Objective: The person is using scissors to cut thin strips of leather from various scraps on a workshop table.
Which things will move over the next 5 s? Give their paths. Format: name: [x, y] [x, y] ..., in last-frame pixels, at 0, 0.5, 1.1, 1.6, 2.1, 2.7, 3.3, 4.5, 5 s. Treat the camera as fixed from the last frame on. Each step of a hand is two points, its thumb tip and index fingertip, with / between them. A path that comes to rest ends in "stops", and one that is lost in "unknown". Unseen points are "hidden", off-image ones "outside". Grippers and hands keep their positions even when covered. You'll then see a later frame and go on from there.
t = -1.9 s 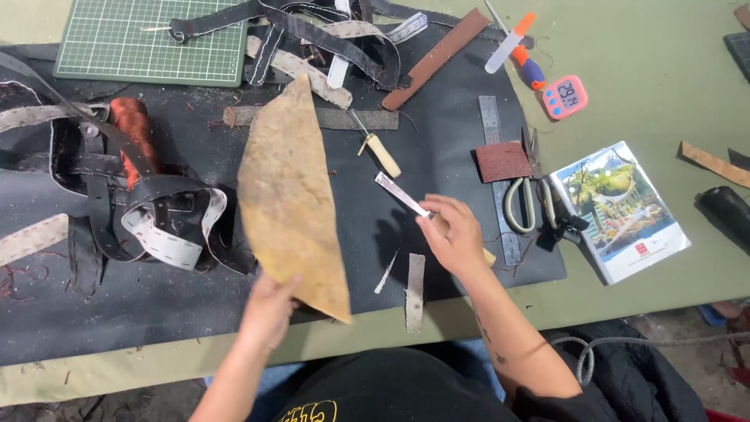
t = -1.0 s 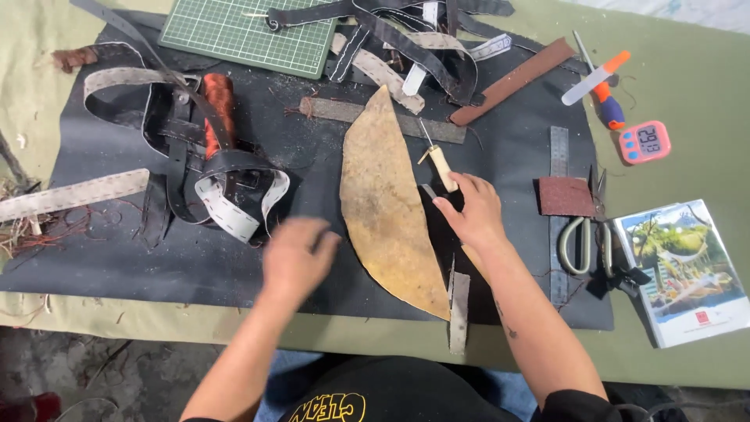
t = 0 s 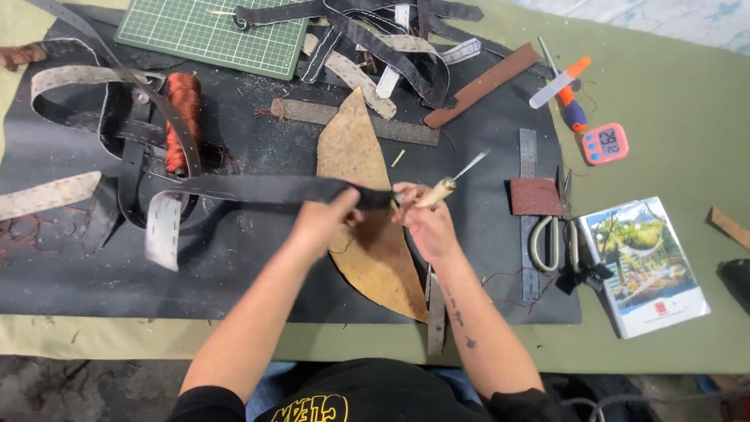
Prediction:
wooden-handled awl: [441, 190] [492, 211] [549, 224] [500, 199] [429, 188] [459, 193] [455, 198] [404, 220] [416, 207]
long black stitched strap with pale underside: [264, 189] [337, 190] [365, 204] [303, 190] [255, 200] [259, 196] [259, 200] [296, 191] [309, 195]
left hand: [355, 194]/[356, 206] [242, 149]/[263, 146] [289, 173]/[301, 170] [172, 150]/[188, 155] [110, 183]/[75, 174] [399, 255]/[397, 231] [396, 254]/[391, 243] [376, 225]/[371, 226] [404, 219]/[405, 212]
right hand: [407, 211]/[407, 198] [466, 214]/[474, 213] [523, 230]/[531, 232] [473, 218]/[473, 212] [413, 208]/[410, 196] [440, 206]/[439, 197] [436, 210]/[438, 200] [391, 236]/[389, 222] [416, 214]/[433, 191]

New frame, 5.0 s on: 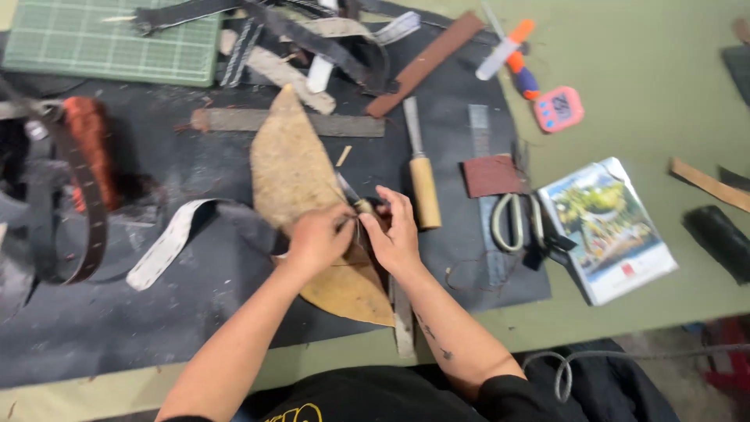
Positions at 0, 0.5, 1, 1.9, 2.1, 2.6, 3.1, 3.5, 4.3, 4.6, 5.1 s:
long black stitched strap with pale underside: [240, 216] [236, 213] [221, 217] [235, 207] [237, 209] [244, 214] stops
large metal scissors: [524, 204] [526, 199] [526, 199] [584, 152] [608, 124] [444, 184] [331, 257] [331, 260] [339, 262] stops
book with landscape cover: [607, 231] [607, 231] [607, 231] [607, 231] [607, 231] [607, 231] [607, 231] [607, 231] [607, 231] [598, 223] [616, 260]
small curled black leather scrap: [551, 245] [551, 245] [556, 229] [568, 197] [550, 154] [417, 226] [383, 251] [378, 271] [608, 205] [591, 236] [541, 231]
left hand: [355, 222]/[355, 214] [310, 212]/[313, 195] [292, 228]/[294, 228] [287, 232]/[283, 227] [294, 231]/[287, 232] [370, 255]/[337, 210] [340, 245]/[344, 213] [342, 245]/[355, 232] [328, 243]/[338, 241] stops
right hand: [366, 215]/[380, 189] [513, 225]/[529, 213] [518, 214]/[538, 193] [564, 157]/[586, 137] [577, 132]/[604, 107] [444, 168]/[451, 152] [365, 266]/[374, 232] [362, 286]/[370, 250] [614, 200]/[618, 198] [614, 229]/[631, 199] [647, 259]/[644, 259]

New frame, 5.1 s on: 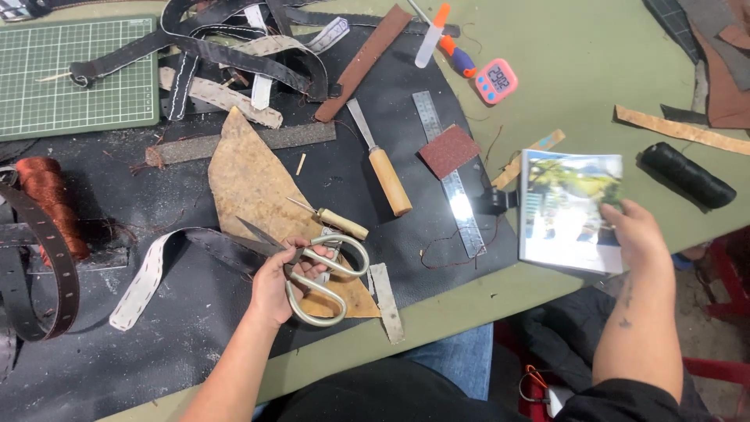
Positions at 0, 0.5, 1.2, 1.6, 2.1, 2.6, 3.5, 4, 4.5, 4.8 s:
large metal scissors: [305, 261] [305, 261] [300, 262] [306, 262] [303, 263] [275, 243] [316, 217] [391, 186] [364, 206] [363, 201]
book with landscape cover: [571, 211] [676, 366] [605, 327] stops
left hand: [293, 250]/[305, 247] [297, 247]/[306, 244] [289, 249]/[301, 241] [296, 246]/[307, 244] [292, 247]/[303, 245] [267, 219]/[277, 212] [303, 198]/[319, 181] [347, 256]/[332, 226] [319, 246]/[316, 242] [254, 213]/[256, 206]
right hand: [603, 205]/[602, 205] [690, 416]/[671, 396] [485, 219]/[505, 183] unknown

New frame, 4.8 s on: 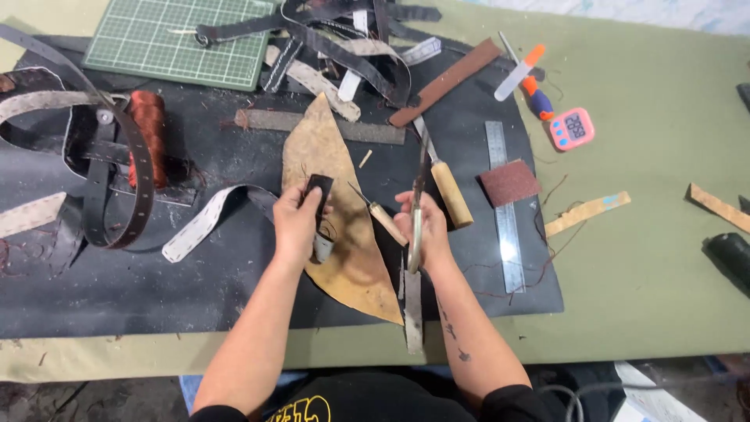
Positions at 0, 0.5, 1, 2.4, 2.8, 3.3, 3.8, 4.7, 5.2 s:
long black stitched strap with pale underside: [260, 198] [261, 199] [264, 200] [294, 206] [302, 206] [290, 211] [296, 209] [309, 213] [319, 219]
large metal scissors: [418, 205] [406, 199] [407, 203] [381, 218] [363, 218] [346, 240] [341, 240] [345, 236] [344, 232]
left hand: [317, 189]/[320, 183] [349, 209]/[339, 195] [365, 222]/[361, 215] [279, 162]/[283, 165] [291, 162]/[302, 178] [273, 168]/[266, 186] [269, 164]/[275, 183] [289, 173]/[287, 193] [308, 179]/[303, 199]
right hand: [394, 214]/[400, 198] [379, 206]/[380, 198] [375, 209]/[379, 199] [360, 226]/[368, 207] [346, 268]/[370, 232] [338, 286]/[340, 258] [341, 288]/[340, 263] [337, 276]/[340, 255] [343, 274]/[341, 258]

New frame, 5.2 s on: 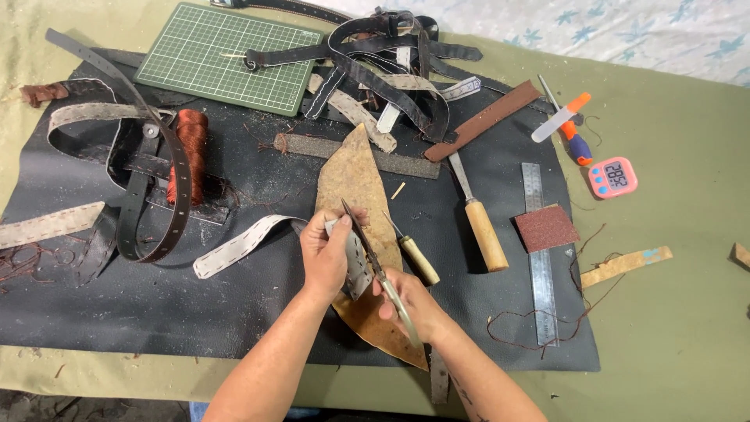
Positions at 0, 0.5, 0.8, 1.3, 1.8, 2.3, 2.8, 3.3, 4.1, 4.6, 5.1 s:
long black stitched strap with pale underside: [349, 252] [342, 254] [344, 251] [343, 252] [348, 254] [349, 257] [351, 264] [348, 268] [352, 269] [356, 269] [343, 269]
large metal scissors: [380, 273] [374, 274] [375, 275] [380, 276] [382, 276] [379, 279] [383, 274] [379, 270] [382, 268] [387, 263] [429, 227]
left hand: [347, 216]/[340, 236] [345, 216]/[335, 233] [349, 214]/[338, 225] [352, 215]/[341, 218] [351, 220]/[338, 220] [352, 219]/[337, 221] [371, 235]/[356, 232] [367, 233]/[354, 230] [372, 236]/[359, 232] [376, 238]/[363, 236] [354, 215]/[340, 219]
right hand: [378, 321]/[372, 299] [382, 301]/[367, 299] [383, 299]/[364, 296] [390, 325]/[359, 281] [406, 336]/[370, 288] [402, 328]/[371, 300] [382, 277]/[360, 283] [400, 309]/[365, 286] [403, 312]/[369, 280] [408, 297]/[372, 285] [426, 245]/[442, 224]

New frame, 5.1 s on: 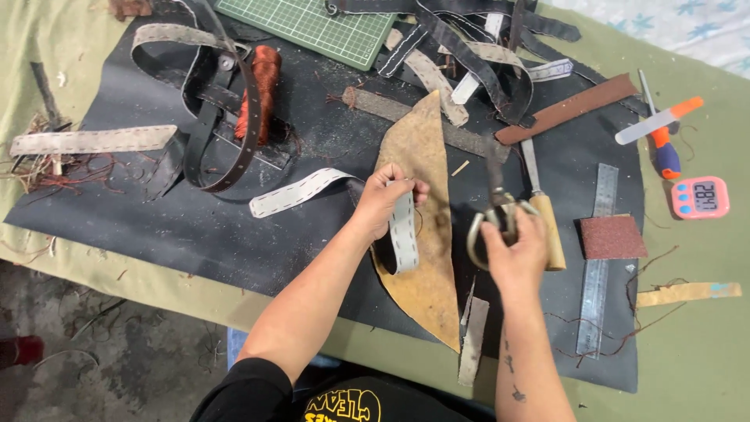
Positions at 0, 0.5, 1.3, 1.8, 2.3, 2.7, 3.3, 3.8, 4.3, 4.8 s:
long black stitched strap with pale underside: [398, 234] [387, 238] [462, 255] [411, 210] [439, 234] [437, 232] [428, 227] [369, 223] stops
large metal scissors: [499, 209] [504, 212] [517, 223] [517, 223] [517, 223] [517, 223] [517, 223] [517, 223] [517, 223] [505, 219]
short leather strip, grey on one side and black on the other: [472, 340] [472, 340] [472, 340] [472, 340] [472, 340] [488, 332] [432, 179] [446, 189] [447, 209] [444, 205]
left hand: [419, 183]/[405, 184] [408, 172]/[406, 180] [470, 273]/[476, 225] [251, 199]/[269, 168] [410, 349]/[415, 331] [478, 387]/[479, 374] [414, 209]/[420, 216] [421, 209]/[428, 213] [442, 225]/[440, 224] [439, 227]/[437, 229]
right hand: [485, 228]/[507, 209] [505, 225]/[529, 209] [524, 226]/[519, 229] [584, 231]/[577, 237] [573, 224]/[572, 227] [565, 219]/[563, 222] [521, 217]/[523, 218] [447, 239]/[453, 223] [444, 233]/[442, 238] [514, 228]/[529, 213]

